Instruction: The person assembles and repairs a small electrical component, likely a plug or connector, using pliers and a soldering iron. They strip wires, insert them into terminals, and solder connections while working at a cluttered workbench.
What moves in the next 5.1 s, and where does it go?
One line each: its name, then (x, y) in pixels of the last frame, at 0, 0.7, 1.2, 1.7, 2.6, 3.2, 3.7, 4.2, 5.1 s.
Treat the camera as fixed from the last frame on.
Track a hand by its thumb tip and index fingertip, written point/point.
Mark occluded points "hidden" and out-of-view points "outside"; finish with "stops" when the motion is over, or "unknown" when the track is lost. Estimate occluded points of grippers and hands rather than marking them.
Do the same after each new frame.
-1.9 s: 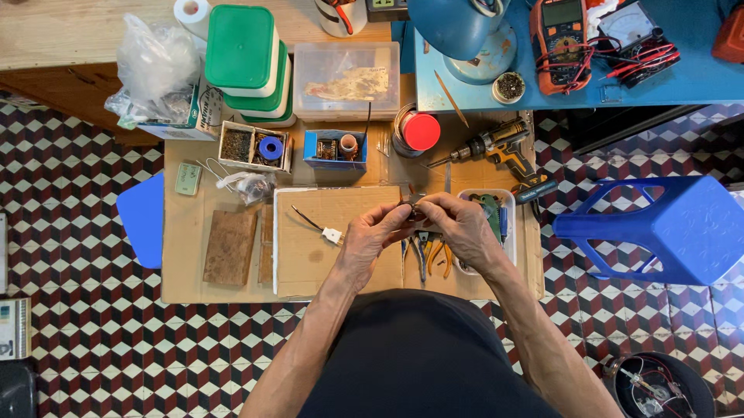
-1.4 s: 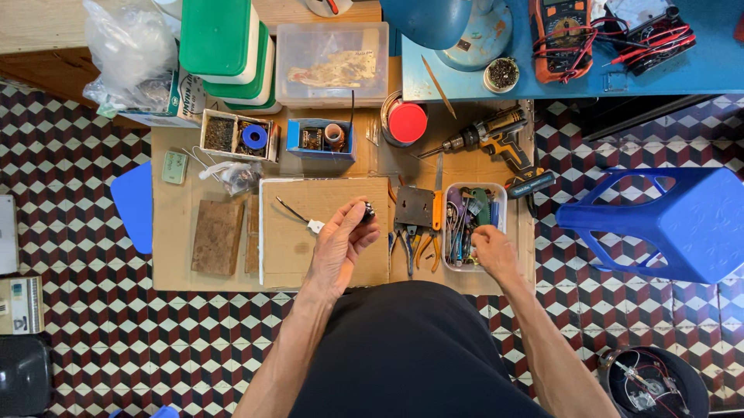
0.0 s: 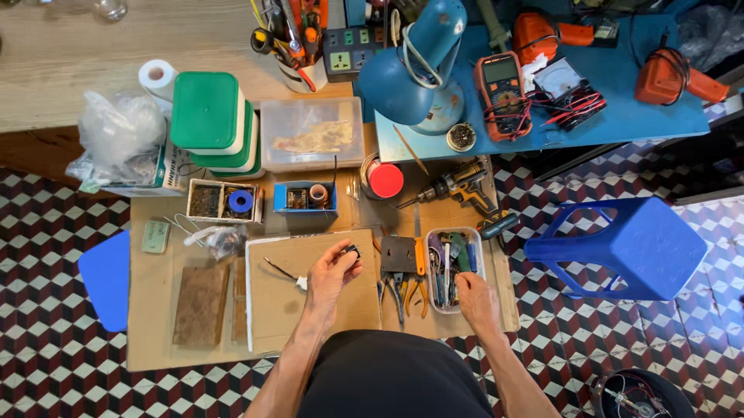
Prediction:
small black electrical connector: (351, 252) (353, 252) (381, 252) (374, 181) (379, 153) (381, 161) (383, 161) (387, 167) (391, 173)
left hand: (353, 252)/(351, 240) (352, 256)/(351, 251) (382, 261)/(370, 232) (376, 191)/(363, 163) (382, 162)/(370, 133) (374, 162)/(381, 159) (379, 166)/(386, 161) (381, 168)/(391, 167) (380, 169)/(394, 170)
right hand: (457, 267)/(457, 269) (464, 330)/(461, 339) (409, 255)/(404, 247) (410, 207)/(403, 204) (406, 165)/(404, 161) (393, 161)/(394, 158) (397, 161)/(400, 161) (401, 166)/(402, 170) (402, 170)/(403, 177)

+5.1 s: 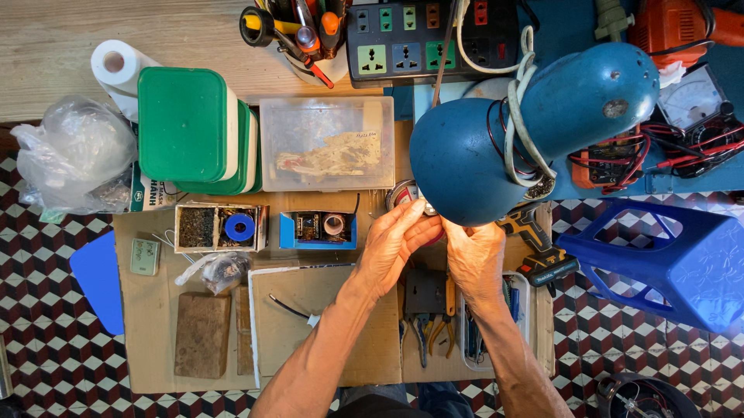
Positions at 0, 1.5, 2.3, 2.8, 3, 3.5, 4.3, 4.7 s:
left hand: (415, 204)/(432, 200) (421, 203)/(435, 198) (434, 215)/(419, 191) (444, 220)/(424, 187) (441, 219)/(420, 187) (437, 220)/(415, 185) (436, 224)/(426, 198) (434, 222)/(421, 205)
right hand: (444, 209)/(444, 215) (447, 211)/(445, 216) (447, 203)/(443, 197) (442, 208)/(439, 196) (445, 208)/(443, 196) (447, 207)/(445, 195) (451, 213)/(447, 211) (450, 218)/(448, 220)

